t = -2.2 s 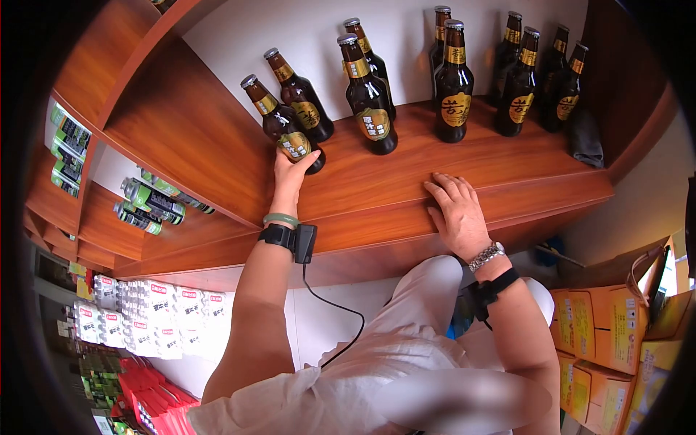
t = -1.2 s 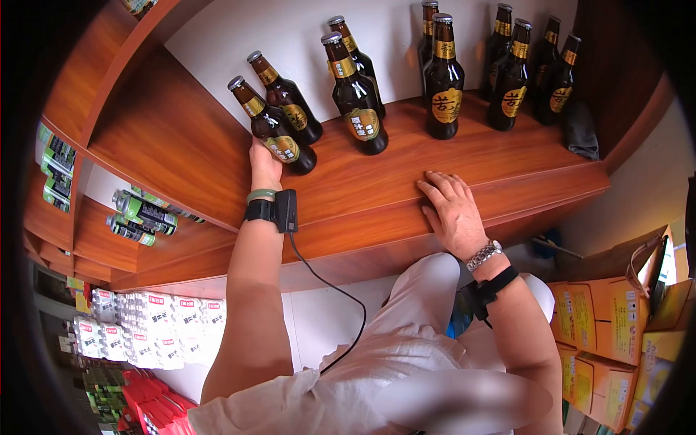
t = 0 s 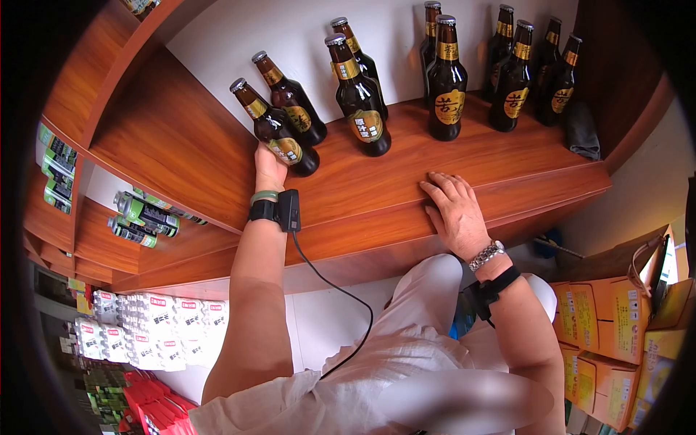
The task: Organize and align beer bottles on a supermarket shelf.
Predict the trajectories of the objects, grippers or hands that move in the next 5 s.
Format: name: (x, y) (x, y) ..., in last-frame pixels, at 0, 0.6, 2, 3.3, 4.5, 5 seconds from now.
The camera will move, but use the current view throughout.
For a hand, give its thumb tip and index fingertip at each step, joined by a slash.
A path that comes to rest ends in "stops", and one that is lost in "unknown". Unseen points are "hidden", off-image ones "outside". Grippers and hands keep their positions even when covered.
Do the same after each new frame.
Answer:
left hand: (263, 127)/(276, 122) (267, 130)/(278, 123) (291, 170)/(283, 157) (314, 158)/(294, 141) (381, 137)/(355, 115) (385, 140)/(364, 121)

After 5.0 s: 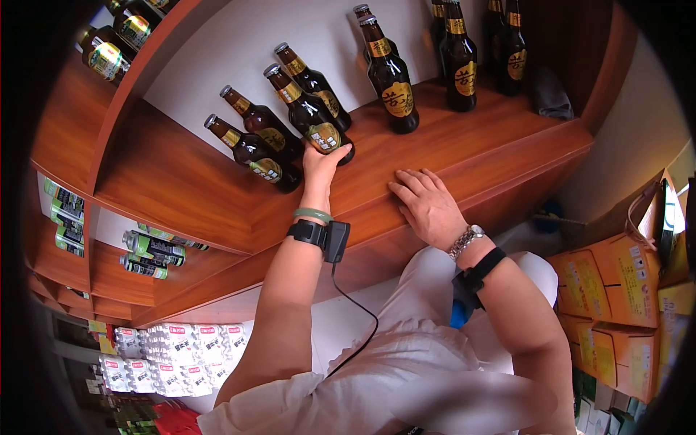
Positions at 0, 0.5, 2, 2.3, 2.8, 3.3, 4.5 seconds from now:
left hand: (348, 145)/(328, 132) (348, 143)/(330, 130) (415, 112)/(396, 95) (413, 112)/(395, 95) (402, 129)/(376, 105) (346, 180)/(331, 157) (349, 135)/(325, 119)

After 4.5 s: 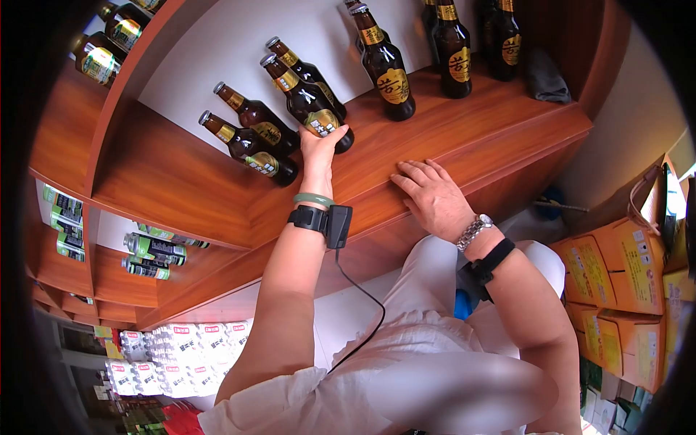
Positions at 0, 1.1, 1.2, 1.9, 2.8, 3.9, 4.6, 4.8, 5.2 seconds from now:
left hand: (345, 125)/(320, 110) (289, 160)/(261, 155) (290, 160)/(261, 154) (290, 169)/(256, 159) (348, 136)/(329, 118) (346, 134)/(323, 114) (350, 134)/(331, 117) (347, 136)/(323, 115) (341, 133)/(320, 113)
right hand: (410, 199)/(396, 175) (407, 194)/(391, 172) (406, 193)/(392, 172) (410, 163)/(409, 138) (391, 114)/(409, 85) (392, 115)/(409, 83) (387, 121)/(405, 89) (388, 121)/(404, 86) (396, 114)/(417, 76)

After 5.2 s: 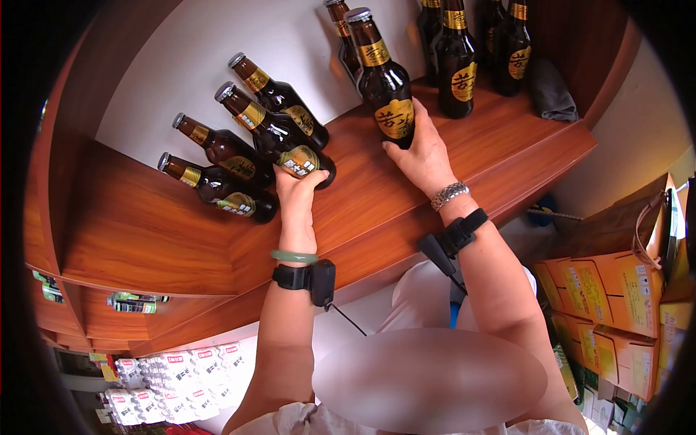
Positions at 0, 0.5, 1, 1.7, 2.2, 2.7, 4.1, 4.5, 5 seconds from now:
brown beer bottle with yellow label: (385, 85) (382, 84) (371, 89) (367, 89) (368, 90) (367, 91) (393, 77) stops
brown beer bottle with yellow label: (351, 54) (351, 54) (351, 54) (351, 54) (351, 54) (351, 54) (342, 48) (336, 54) (343, 85)
left hand: (323, 168)/(297, 143) (320, 166)/(293, 147) (322, 167)/(299, 144) (324, 172)/(305, 147) (325, 171)/(304, 147) (326, 170)/(306, 146) (364, 77)/(352, 65) (363, 90)/(344, 72) (379, 109)/(350, 94)
right hand: (387, 144)/(412, 96) (386, 143)/(412, 95) (379, 150)/(400, 97) (379, 148)/(400, 101) (378, 147)/(400, 104) (379, 150)/(398, 110) (403, 136)/(429, 99) stops

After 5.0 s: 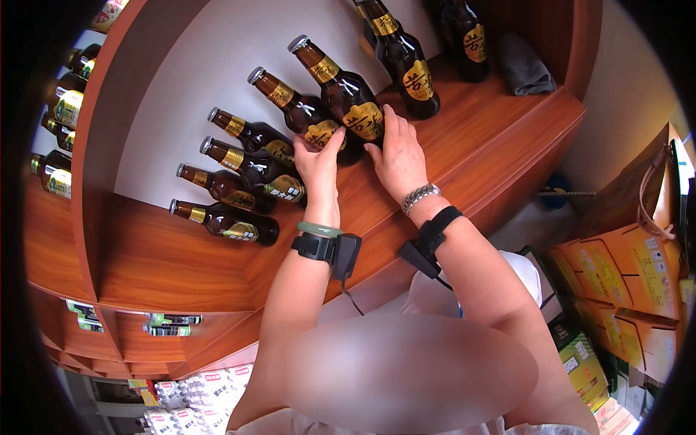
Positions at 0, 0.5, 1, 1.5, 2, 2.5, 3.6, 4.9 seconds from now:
brown beer bottle with yellow label: (345, 95) (347, 95) (333, 91) (320, 92) (317, 90) (322, 87) stops
brown beer bottle with yellow label: (306, 115) (312, 130) (312, 128) (313, 129) (316, 126) (316, 126) (318, 124) (313, 115)
left hand: (342, 129)/(316, 121) (355, 155)/(321, 133) (361, 158)/(337, 136) (284, 150)/(308, 128) (305, 143)/(318, 133) (304, 135)/(325, 125) (359, 159)/(338, 137) (403, 108)/(368, 92)
right hand: (371, 145)/(387, 106) (372, 149)/(389, 109) (376, 150)/(375, 109) (378, 157)/(361, 120) (377, 158)/(356, 124) (377, 156)/(356, 125) (380, 153)/(363, 135) (428, 116)/(423, 104)

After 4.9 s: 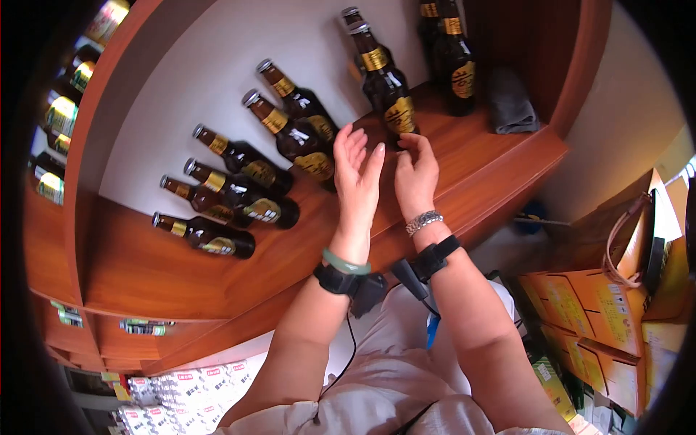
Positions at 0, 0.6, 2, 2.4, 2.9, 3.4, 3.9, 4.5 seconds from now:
brown beer bottle with yellow label: (387, 90) (379, 94) (399, 96) (396, 96) (374, 98) (358, 78) (358, 72) (354, 40)
brown beer bottle with yellow label: (372, 54) (372, 54) (382, 56) (399, 62) (397, 67) (397, 67) (397, 67) (412, 67)
left hand: (381, 146)/(349, 125) (415, 122)/(391, 105) (388, 75)/(379, 62) (371, 85)/(378, 81) (409, 131)/(382, 106) (386, 100)/(355, 89) (383, 93)/(356, 87) (405, 27)/(377, 14)
right hand: (405, 151)/(403, 138) (410, 156)/(425, 133) (413, 154)/(440, 119) (412, 154)/(438, 118) (404, 163)/(423, 120) (401, 166)/(411, 132) (403, 167)/(406, 136) (403, 165)/(401, 156)

